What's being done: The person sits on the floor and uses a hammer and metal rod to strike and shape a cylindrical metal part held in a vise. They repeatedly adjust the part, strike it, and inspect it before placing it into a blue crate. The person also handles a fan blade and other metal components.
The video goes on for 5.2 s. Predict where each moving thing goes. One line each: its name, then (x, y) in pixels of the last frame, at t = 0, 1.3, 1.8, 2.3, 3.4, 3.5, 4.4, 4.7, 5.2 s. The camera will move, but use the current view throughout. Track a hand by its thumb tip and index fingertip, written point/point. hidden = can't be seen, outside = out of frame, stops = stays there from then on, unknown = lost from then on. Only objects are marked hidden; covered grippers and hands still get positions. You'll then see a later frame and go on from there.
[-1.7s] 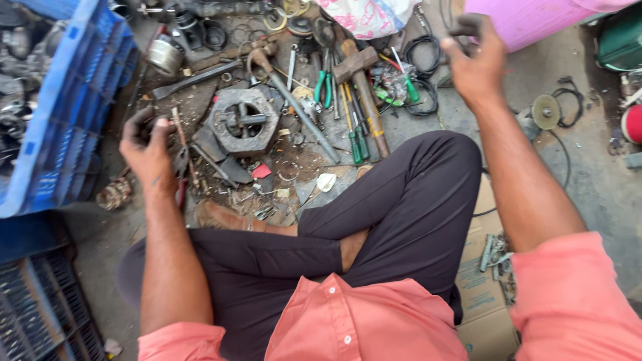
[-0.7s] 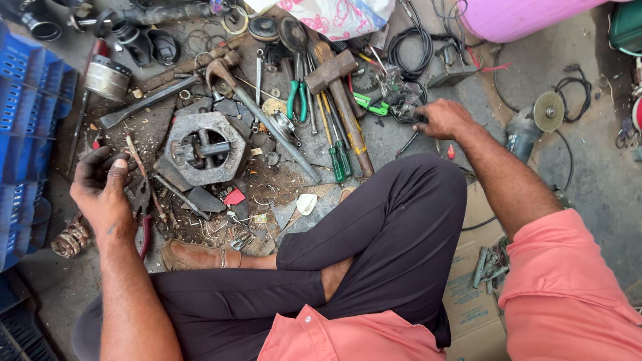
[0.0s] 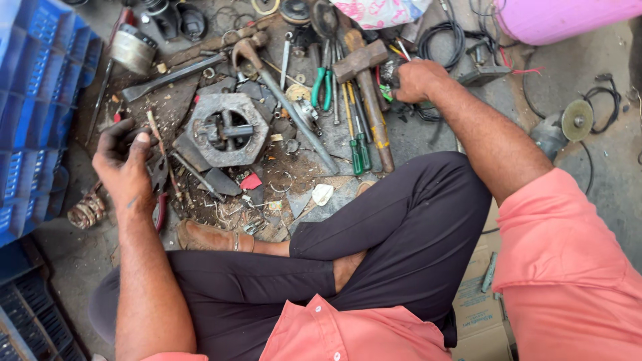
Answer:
sledgehammer with wooden handle: (367, 86) (364, 89) (372, 69) (376, 78) stops
short thick metal rod: (315, 56) (315, 56) (315, 56) (315, 56) hidden hidden (203, 142) (209, 134) (217, 133)
left hand: (144, 136)/(132, 122) (150, 136)/(138, 122) (154, 136)/(143, 122) (160, 138)/(148, 124) (170, 138)/(159, 125) (171, 137)/(160, 124) (230, 158)/(221, 144) (220, 140)/(208, 129) (231, 137)/(219, 127)
right hand: (394, 97)/(404, 84) (356, 114)/(386, 116) (371, 91)/(397, 76) (362, 133)/(381, 122) (310, 71)/(321, 65) (311, 74)/(321, 68) (213, 152)/(191, 117) (302, 129)/(305, 101) (324, 130)/(329, 109)

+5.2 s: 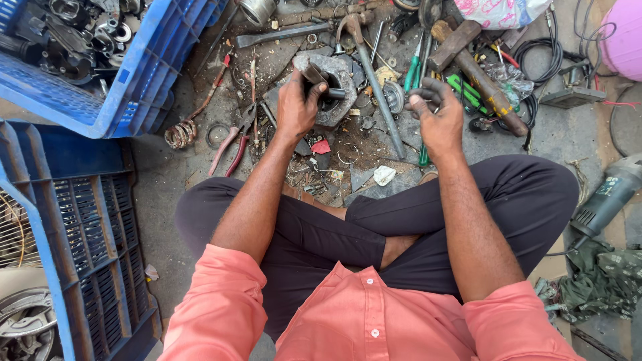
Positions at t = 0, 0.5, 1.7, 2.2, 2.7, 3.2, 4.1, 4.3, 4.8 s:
sledgehammer with wooden handle: (473, 70) (473, 70) (472, 72) (452, 93) (389, 98) (369, 80) (428, 49) (412, 59) (403, 78)
short thick metal rod: (314, 76) (316, 72) (323, 76) (324, 74) (329, 75) (340, 77) (332, 76) (327, 71) (321, 71)
left hand: (324, 84)/(315, 72) (326, 84)/(317, 73) (337, 83)/(324, 70) (336, 84)/(324, 69) (337, 89)/(328, 71) (343, 90)/(334, 69) (341, 92)/(329, 68) (338, 86)/(327, 70) (334, 82)/(321, 72)
right hand: (413, 100)/(422, 82) (420, 98)/(429, 82) (480, 110)/(494, 97) (429, 134)/(444, 123) (373, 141)/(386, 123) (369, 117)/(375, 114) (427, 114)/(417, 99) (414, 110)/(403, 104) (408, 120)/(399, 121)

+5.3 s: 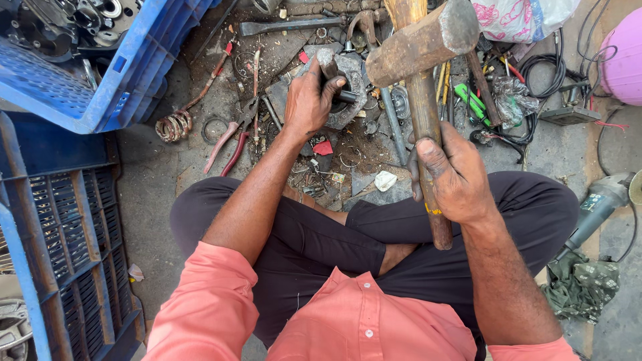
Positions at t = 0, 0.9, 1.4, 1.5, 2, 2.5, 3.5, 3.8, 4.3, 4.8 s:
sledgehammer with wooden handle: (423, 100) (443, 79) (473, 76) (479, 82) (436, 98) (488, 105) (486, 86) stops
short thick metal rod: (328, 65) (345, 77) (351, 78) (348, 80) (319, 69) (374, 154) (336, 144) stops
cylindrical metal part with flange: (340, 95) (340, 95) (340, 95) (340, 95) (340, 95) (340, 95) (341, 84) (338, 86) (329, 71) (321, 84)
small curved metal piece: hidden hidden hidden hidden hidden hidden hidden hidden (554, 159) outside
left hand: (343, 78)/(329, 67) (353, 93)/(342, 70) (353, 95)/(345, 73) (352, 96)/(345, 71) (345, 79)/(334, 75) (363, 153)/(351, 154) (334, 109)/(329, 58) (321, 101)/(329, 62) (324, 82)/(315, 46) (302, 95)/(297, 72)
right hand: (424, 143)/(411, 142) (439, 146)/(424, 130) (454, 148)/(441, 135) (439, 147)/(431, 128) (440, 137)/(428, 139) (478, 113)/(476, 117) (446, 140)/(450, 113) (448, 139)/(449, 119) (529, 162)/(562, 147) (634, 254)/outside

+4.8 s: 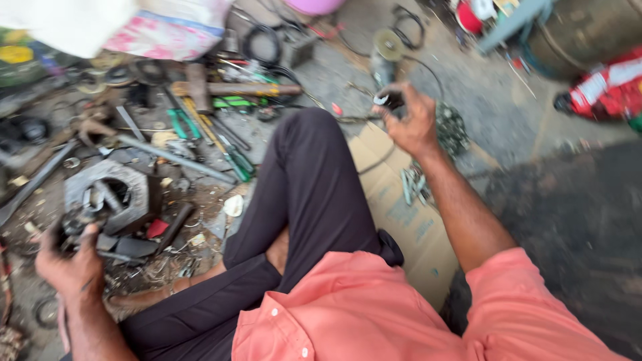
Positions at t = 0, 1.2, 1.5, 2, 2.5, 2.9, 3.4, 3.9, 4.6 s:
cylindrical metal part with flange: (82, 216) (97, 224) (99, 230) (84, 233) (117, 228) (139, 225) (135, 235) (123, 238) (188, 132)
small curved metal piece: (387, 100) (327, 68) (304, 41) (341, 91) (280, 69) (200, 40) hidden hidden hidden
left hand: (93, 229)/(70, 221) (113, 224)/(94, 215) (112, 226)/(93, 219) (109, 237)/(84, 233) (105, 275)/(104, 242) (131, 230)/(125, 222) (88, 267)/(100, 235) (82, 290)/(76, 259) (63, 285)/(11, 260)
right hand: (377, 105)/(388, 92) (317, 70)/(327, 65) (297, 39)/(305, 39) (331, 96)/(332, 89) (434, 158)/(432, 155) (206, 67)/(205, 45) (85, 217)/(59, 201) (108, 241)/(81, 217) (189, 142)/(177, 115)

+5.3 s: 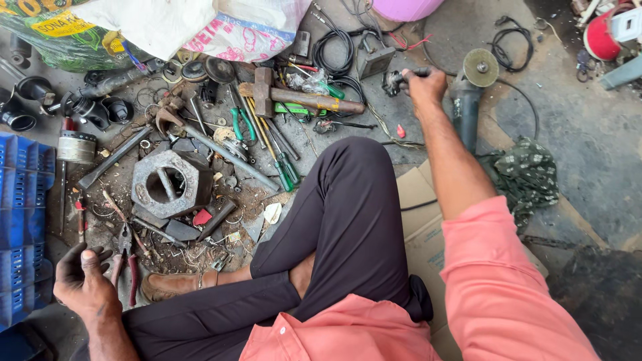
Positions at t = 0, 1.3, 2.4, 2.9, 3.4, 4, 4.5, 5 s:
cylindrical metal part with flange: (399, 81) (388, 72) (389, 71) (385, 78) (393, 75) (392, 83) (387, 77) (382, 81)
left hand: (91, 252)/(88, 248) (103, 248)/(103, 247) (108, 248)/(105, 245) stops
right hand: (404, 71)/(412, 72) (392, 67)/(400, 57) (392, 66)/(391, 51) (393, 74)/(385, 60) (391, 63)/(403, 55) (394, 86)/(402, 72) (381, 85)/(396, 70) (382, 67)/(374, 73)

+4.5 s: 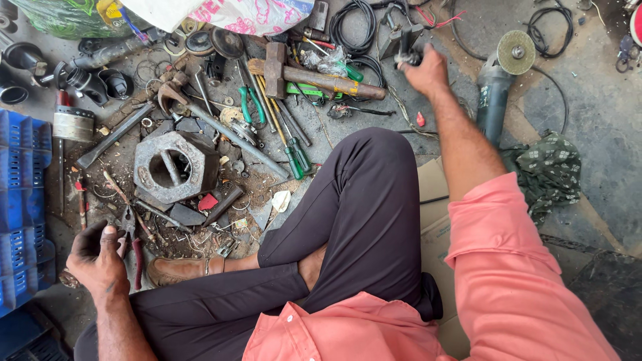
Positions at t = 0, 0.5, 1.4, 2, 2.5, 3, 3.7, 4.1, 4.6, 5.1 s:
round silver metal disc: (244, 133) (244, 133) (244, 133) (244, 133) (244, 133) (244, 133) (244, 133) (261, 132) (204, 193) (151, 279)
green-handled snips: (250, 99) (250, 99) (250, 99) (250, 99) (250, 99) (250, 99) (228, 122) (212, 148) stops
left hand: (110, 229)/(106, 224) (108, 225)/(105, 221) (116, 215)/(110, 212) (126, 220)/(121, 215) (110, 222)/(112, 217) (97, 218)/(108, 212) (100, 209)/(110, 203) (119, 202)/(132, 196) (161, 235)/(140, 206) (195, 281)/(119, 258)
right hand: (399, 65)/(417, 50) (405, 45)/(395, 51) (2, 185)/(10, 151) (250, 141)/(243, 122) (287, 63)/(288, 50) (264, 98)/(261, 80) (268, 127)/(278, 111) (272, 123)/(285, 115) (232, 169)/(235, 171) (176, 238)/(190, 224)

